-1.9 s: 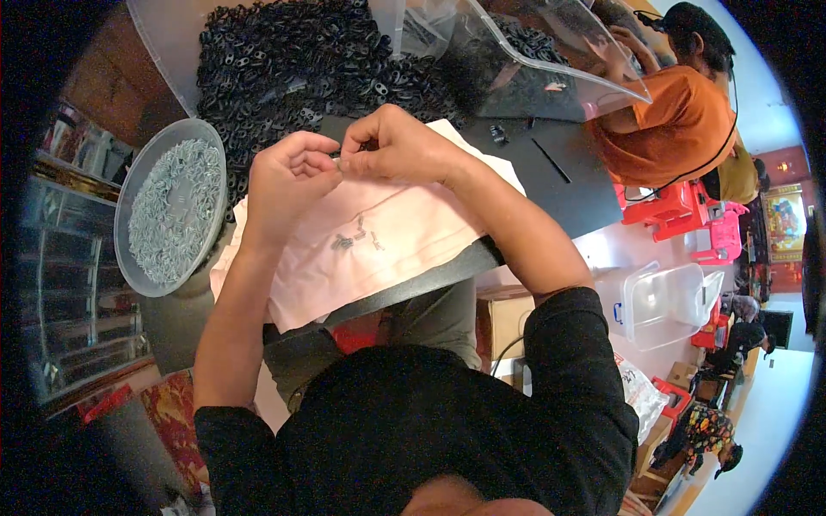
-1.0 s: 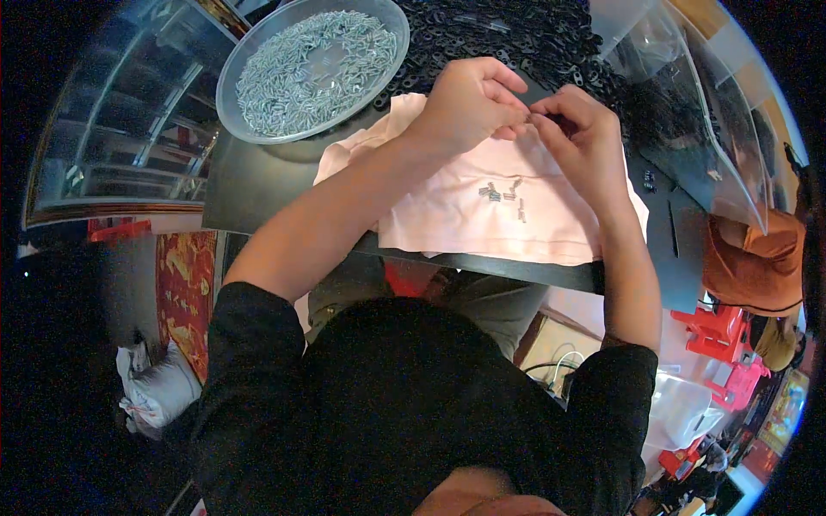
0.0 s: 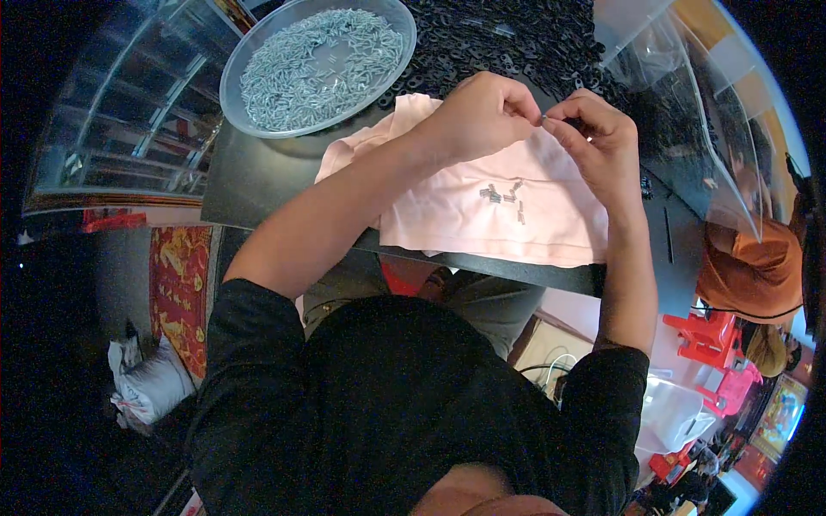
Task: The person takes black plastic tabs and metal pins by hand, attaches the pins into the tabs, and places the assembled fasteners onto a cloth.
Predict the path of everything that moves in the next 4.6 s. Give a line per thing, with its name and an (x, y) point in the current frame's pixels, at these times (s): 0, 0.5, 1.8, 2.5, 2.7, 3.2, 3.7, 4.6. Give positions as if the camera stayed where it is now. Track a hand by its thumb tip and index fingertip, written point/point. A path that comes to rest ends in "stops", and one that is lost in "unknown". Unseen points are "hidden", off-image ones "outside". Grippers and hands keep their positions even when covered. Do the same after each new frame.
small black plastic piece: (572, 124) (564, 109) (559, 100) (549, 106) (552, 107) (552, 99) (541, 101) (611, 79)
silver metal pin: (541, 120) (541, 111) (544, 106) (542, 106) (543, 104) (545, 96) (537, 99) (608, 72)
left hand: (535, 126)/(533, 123) (541, 110)/(538, 114) (539, 105)/(540, 112) (538, 107)/(536, 111) (540, 107)/(537, 112) (542, 95)/(537, 104) (533, 100)/(529, 104) outside
right hand: (552, 126)/(554, 120) (560, 120)/(552, 97) (560, 104)/(551, 86) (551, 107)/(550, 100) (553, 108)/(553, 103) (556, 103)/(558, 95) (546, 102)/(542, 106) (619, 78)/(610, 79)

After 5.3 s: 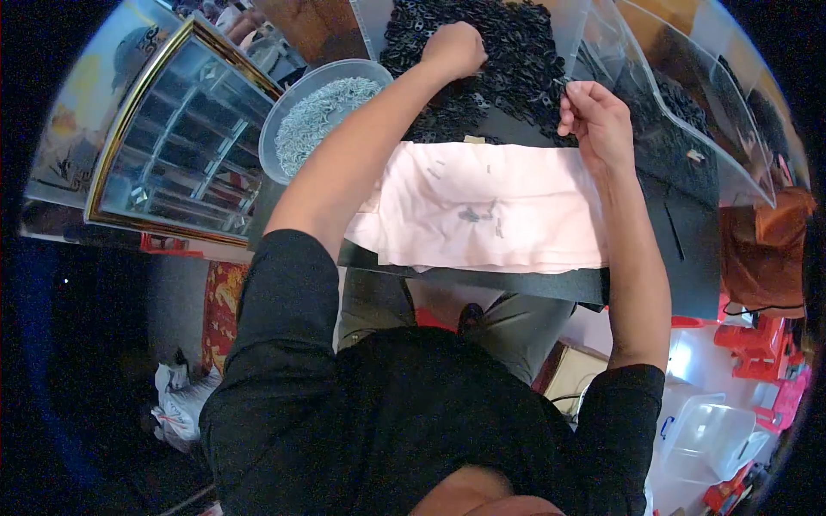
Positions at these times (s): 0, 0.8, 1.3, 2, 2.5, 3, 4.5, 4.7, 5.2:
small black plastic piece: (567, 86) (535, 106) (532, 109) (528, 114) (522, 115) (519, 118) (512, 122) (511, 129) (509, 137)
silver metal pin: (561, 81) (530, 105) (528, 109) (524, 112) (519, 110) (514, 116) (507, 120) hidden hidden
black plastic tab: hidden (487, 108) (493, 126) (496, 125) (498, 122) (500, 115) (506, 120) (506, 126) (506, 135)
left hand: (473, 56)/(471, 51) (488, 115)/(487, 111) (502, 135)/(484, 129) (489, 119)/(494, 113) (491, 122)/(498, 114) (488, 115)/(494, 109) (496, 119)/(496, 108) (494, 121)/(492, 101) (496, 134)/(499, 117)
right hand: (573, 86)/(568, 90) (541, 103)/(539, 111) (538, 105)/(536, 113) (536, 107)/(531, 115) (531, 110)/(524, 114) (526, 114)/(523, 120) (513, 127)/(500, 104) (511, 136)/(498, 114) (505, 145)/(496, 127)

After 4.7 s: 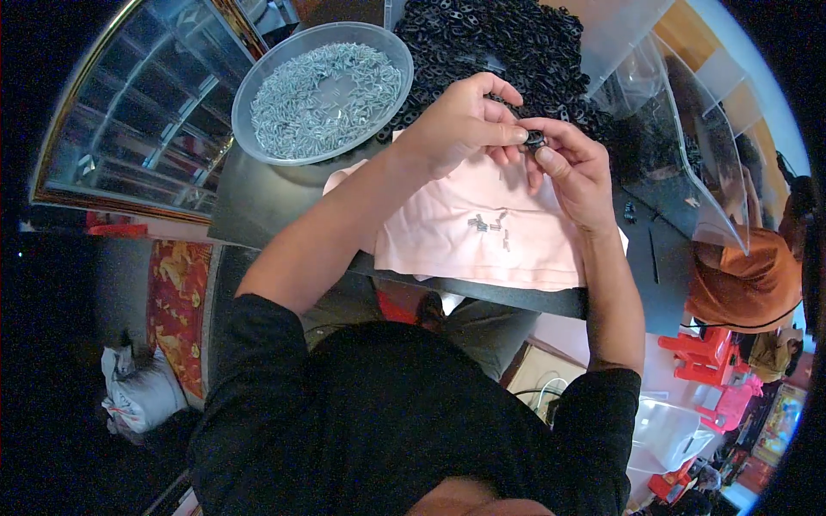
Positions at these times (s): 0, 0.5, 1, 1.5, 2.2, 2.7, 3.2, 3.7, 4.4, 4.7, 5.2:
small black plastic piece: (537, 142) (539, 152) (536, 161) (726, 141) hidden hidden hidden hidden hidden hidden hidden
black plastic tab: (533, 138) (537, 150) (534, 160) (725, 140) hidden hidden hidden hidden hidden hidden hidden
small black plastic piece: hidden hidden hidden hidden (512, 139) (520, 138) (523, 125) stops
left hand: (524, 131)/(521, 106) (530, 149)/(529, 128) (529, 158)/(531, 140) (502, 159)/(507, 155) (498, 113)/(493, 108) (501, 121)/(495, 116) (505, 119)/(504, 120) (509, 123)/(510, 123) stops
right hand: (538, 150)/(526, 122) (533, 160)/(526, 138) (532, 168)/(525, 146) (717, 136)/(721, 124) (522, 144)/(523, 136) (526, 137)/(532, 130) (528, 123)/(525, 124) stops

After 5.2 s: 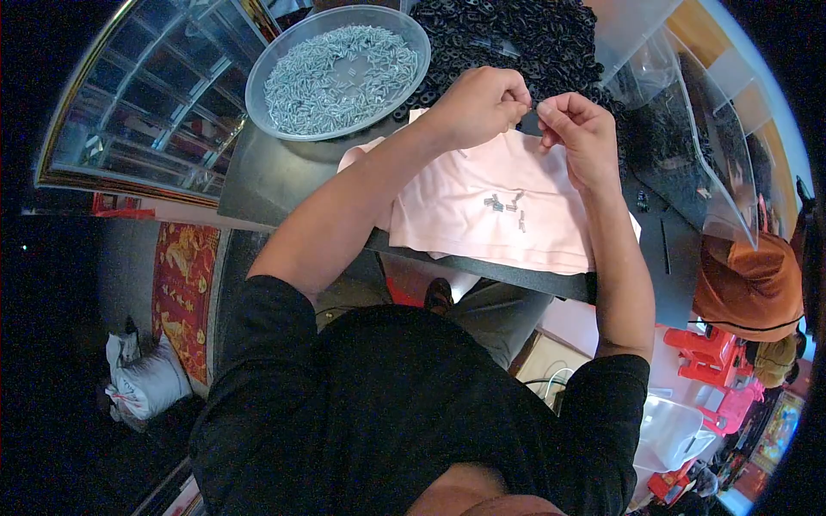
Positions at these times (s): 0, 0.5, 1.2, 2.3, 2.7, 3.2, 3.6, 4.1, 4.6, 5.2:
small black plastic piece: (538, 107) (535, 108) (534, 103) (572, 88) (574, 89) (568, 92) (556, 97) (544, 100) stops
silver metal pin: (533, 107) (530, 108) (528, 100) (567, 83) (568, 84) (562, 88) (550, 93) (538, 96) stops
black plastic tab: hidden hidden hidden hidden (506, 20) (520, 89) (512, 93) (525, 107) (527, 113) (522, 117)
left hand: (523, 110)/(520, 109) (520, 111)/(518, 110) (517, 85)/(521, 96) (468, 4)/(475, 3) (506, 19)/(505, 18) (512, 89)/(518, 86) (509, 98)/(513, 94) (523, 109)/(518, 106) (523, 111)/(527, 101) (523, 113)/(526, 105)
right hand: (540, 105)/(539, 112) (537, 107)/(538, 113) (537, 102)/(536, 107) (580, 86)/(574, 92) (581, 88)/(575, 92) (575, 88)/(570, 93) (565, 94)/(560, 99) (551, 97)/(543, 102) (557, 97)/(550, 101) (559, 97)/(550, 100)

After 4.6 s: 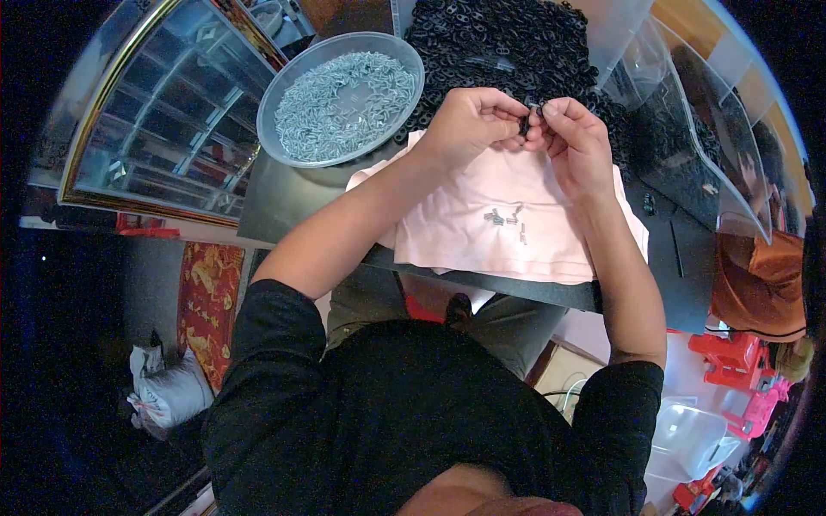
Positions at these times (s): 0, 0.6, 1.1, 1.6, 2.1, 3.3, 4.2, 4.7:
small black plastic piece: (542, 110) (543, 110) (538, 117) (528, 123) (521, 113) (722, 101) hidden hidden
silver metal pin: (536, 106) (537, 107) (531, 115) (524, 121) hidden hidden hidden hidden
black plastic tab: (524, 125) (519, 130) (520, 118) (521, 122) (518, 112) (720, 100) hidden hidden
left hand: (519, 124)/(523, 113) (519, 126)/(523, 117) (512, 110)/(518, 114) (515, 115)/(518, 118) (508, 105)/(511, 108) (498, 85)/(501, 84) (520, 141)/(512, 128) (523, 119)/(519, 115)
right hand: (550, 106)/(545, 111) (553, 106)/(545, 109) (543, 113)/(543, 118) (534, 121)/(535, 125) (513, 128)/(527, 105) (720, 108)/(727, 99) (536, 209)/(532, 196) (542, 174)/(549, 180)

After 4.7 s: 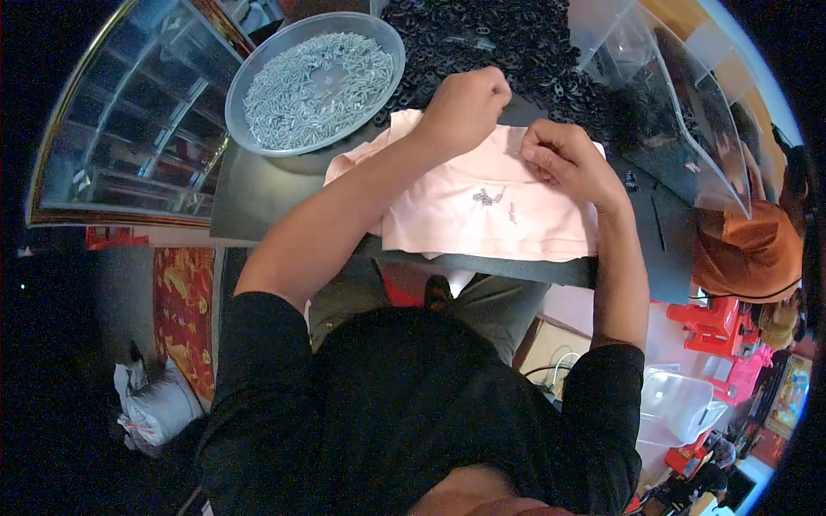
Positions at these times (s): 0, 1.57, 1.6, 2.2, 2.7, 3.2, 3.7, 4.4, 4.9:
silver metal pin: hidden (522, 131) (521, 132) (520, 172) stops
small black plastic piece: hidden hidden hidden hidden (522, 113) (517, 112) (519, 115) (513, 96) (517, 98)
left hand: (506, 98)/(502, 94) (517, 128)/(512, 128) (518, 127)/(513, 129) (503, 118)/(497, 114) (490, 96)/(495, 93) (490, 96)/(496, 95) (492, 102)/(495, 102) (499, 98)/(501, 96) (502, 101)/(505, 102)
right hand: (527, 154)/(534, 159) (526, 142)/(530, 142) (526, 142)/(530, 142) (545, 113)/(542, 106) (525, 124)/(520, 112) (523, 119)/(519, 107) (525, 117)/(527, 111) (519, 100)/(516, 96) (521, 99)/(518, 97)

